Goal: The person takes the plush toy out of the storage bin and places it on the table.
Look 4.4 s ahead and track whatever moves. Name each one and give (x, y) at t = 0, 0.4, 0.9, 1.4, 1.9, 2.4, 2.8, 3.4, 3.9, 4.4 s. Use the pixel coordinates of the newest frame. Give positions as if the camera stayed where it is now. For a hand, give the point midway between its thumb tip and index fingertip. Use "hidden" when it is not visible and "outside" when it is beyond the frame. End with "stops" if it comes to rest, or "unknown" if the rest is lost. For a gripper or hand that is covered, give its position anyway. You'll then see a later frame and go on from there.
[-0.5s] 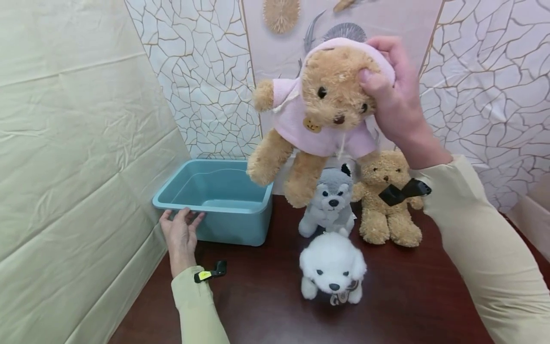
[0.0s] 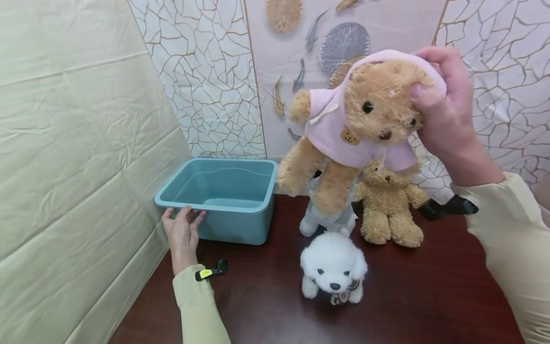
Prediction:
teddy bear in pink hoodie: (357, 132) (379, 153) (403, 171) (418, 191) (420, 209) (414, 224) (409, 229) (407, 236) (402, 242) (403, 241)
right hand: (415, 78) (441, 103) (464, 122) (469, 141) (453, 160) (437, 176) (424, 181) (416, 190) (409, 196) (412, 191)

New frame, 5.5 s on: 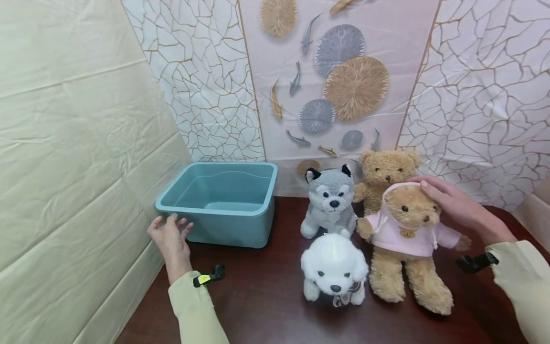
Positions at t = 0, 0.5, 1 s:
left hand: (175, 214) (195, 194) (224, 185)

